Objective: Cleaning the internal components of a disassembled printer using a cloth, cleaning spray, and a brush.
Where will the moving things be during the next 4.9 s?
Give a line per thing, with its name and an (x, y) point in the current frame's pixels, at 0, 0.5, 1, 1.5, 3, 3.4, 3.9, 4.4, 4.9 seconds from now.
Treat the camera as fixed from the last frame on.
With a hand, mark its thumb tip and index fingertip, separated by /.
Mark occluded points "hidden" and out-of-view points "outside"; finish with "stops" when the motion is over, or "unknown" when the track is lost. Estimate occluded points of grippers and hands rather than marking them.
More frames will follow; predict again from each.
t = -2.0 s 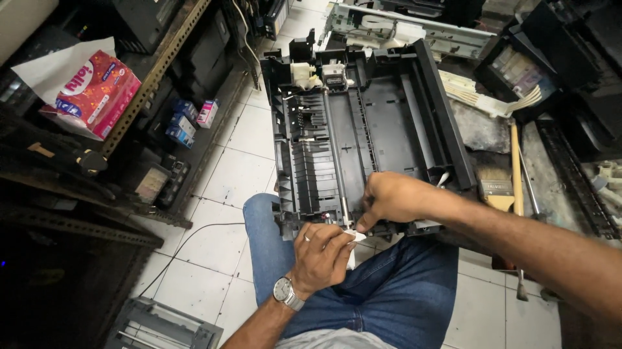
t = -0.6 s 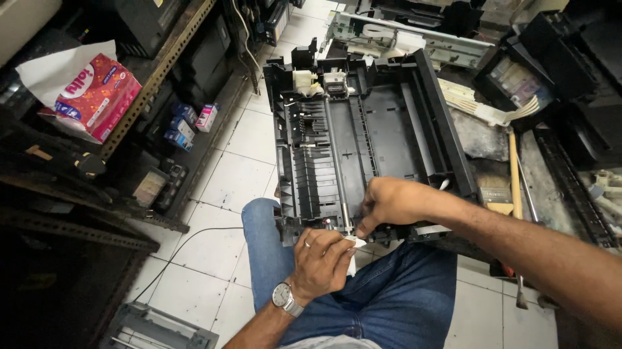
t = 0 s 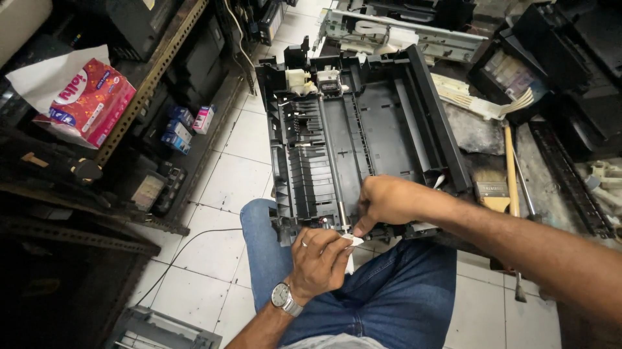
white tissue wipe: (351, 245) (351, 245) (327, 256) (367, 246) (378, 223) (346, 256) (361, 247) (363, 244) (366, 244)
left hand: (350, 245)/(348, 240) (350, 246)/(348, 240) (323, 256)/(321, 251) (364, 218)/(375, 209) (373, 229)/(355, 189) (333, 261)/(338, 240) (352, 255)/(352, 241) (352, 246)/(358, 233) (351, 247)/(354, 237)
right hand: (356, 236)/(368, 226) (352, 238)/(366, 222) (358, 229)/(364, 222) (432, 244)/(425, 229) (411, 211)/(408, 204) (395, 224)/(392, 217) (369, 227)/(368, 218) (361, 221)/(362, 216) (356, 231)/(363, 227)

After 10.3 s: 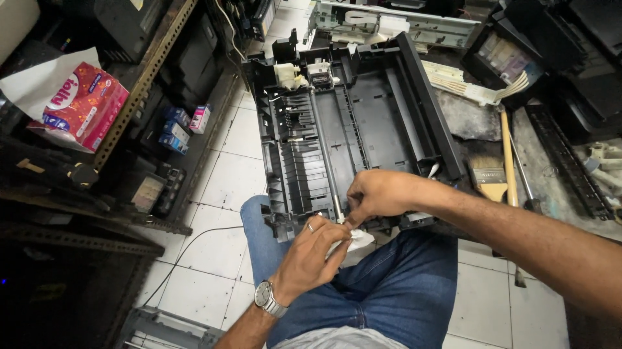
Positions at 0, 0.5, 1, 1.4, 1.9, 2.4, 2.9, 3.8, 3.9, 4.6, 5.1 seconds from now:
white tissue wipe: (357, 242) (357, 242) (357, 241) (358, 242) (356, 242) (358, 240) (358, 240) (368, 288) (395, 292) (408, 247) (385, 261)
left hand: (350, 242)/(347, 238) (349, 242)/(346, 238) (349, 242)/(346, 239) (349, 241)/(346, 239) (349, 241)/(346, 237) (348, 241)/(346, 239) (350, 243)/(347, 239) (356, 284)/(342, 288) (385, 286)/(372, 287) (364, 284)/(370, 284) (360, 282)/(365, 283)
right hand: (349, 227)/(363, 219) (347, 226)/(364, 219) (346, 225)/(365, 219) (353, 224)/(364, 217) (353, 224)/(363, 217) (355, 225)/(364, 216) (348, 226)/(363, 217) (484, 266)/(486, 267) (435, 318)/(433, 287) (401, 247)/(413, 239) (394, 263)/(393, 251)

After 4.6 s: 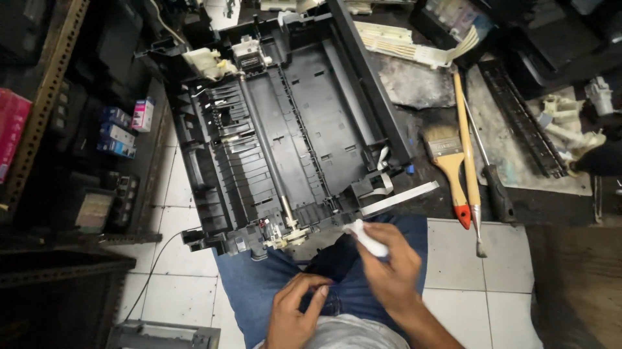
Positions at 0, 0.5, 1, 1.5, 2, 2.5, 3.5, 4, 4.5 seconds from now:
white tissue wipe: (367, 238) (345, 256) (386, 120) hidden hidden hidden (437, 93) stops
black printer chassis: (290, 136) (290, 136) (298, 137) (290, 135) (294, 137) (295, 136) (283, 135) (279, 140) (253, 154)
wide paintbrush with red-tipped handle: (450, 164) (450, 164) (450, 164) (450, 164) (450, 164) (450, 164) (450, 164) (458, 159) (416, 5)
left hand: (324, 286)/(331, 284) (323, 281)/(330, 280) (266, 261)/(268, 262) (268, 257)/(270, 264) (266, 254)/(268, 260) (266, 254)/(270, 254) (159, 161)/(168, 144) (199, 177)/(181, 145) (178, 175)/(142, 135)
right hand: (359, 241)/(369, 232) (353, 260)/(350, 248) (390, 131)/(389, 113) (371, 136)/(362, 128) (317, 45)/(316, 34) (323, 59)/(330, 58) (428, 133)/(447, 133) (459, 185)/(476, 171) (423, 12)/(419, 4)

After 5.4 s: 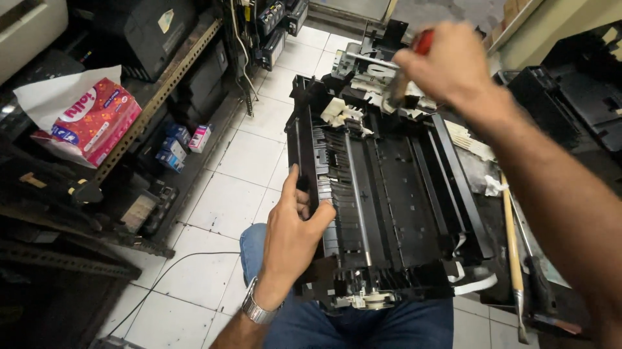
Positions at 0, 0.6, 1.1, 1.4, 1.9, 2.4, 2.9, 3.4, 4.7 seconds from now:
wide paintbrush with red-tipped handle: (403, 76) (406, 81) (393, 100) (399, 84) (393, 90) (390, 91) (380, 117) (378, 117) (440, 158)
left hand: (328, 204)/(293, 166) (323, 208)/(292, 168) (316, 210)/(289, 173) (314, 212)/(287, 175) (313, 213)/(289, 177) (309, 218)/(288, 183) (305, 217)/(288, 184) (303, 224)/(288, 190) (305, 203)/(292, 188)
right hand: (403, 62)/(408, 76) (414, 69)/(413, 78) (393, 98)/(395, 106) (391, 84)/(393, 96) (389, 88)/(395, 96) (381, 101)/(386, 102) (376, 128)/(375, 116) (380, 141)/(377, 129) (442, 163)/(446, 156)

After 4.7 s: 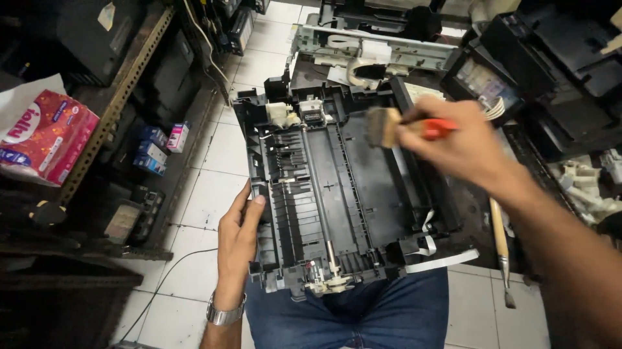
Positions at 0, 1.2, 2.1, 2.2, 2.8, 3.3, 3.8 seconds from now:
wide paintbrush with red-tipped handle: (398, 128) (370, 134) (391, 165) (377, 188) (404, 150) (477, 176) (453, 180)
left hand: (260, 196)/(250, 180) (259, 203)/(248, 188) (259, 199)/(250, 181) (259, 198)/(251, 180) (260, 198)/(252, 180) (245, 204)/(240, 185) (231, 243)/(226, 241)
right hand: (401, 133)/(405, 125) (360, 141)/(370, 131) (390, 172)/(394, 169) (386, 190)/(385, 186) (413, 177)/(410, 173) (484, 214)/(475, 182) (383, 201)/(373, 178)

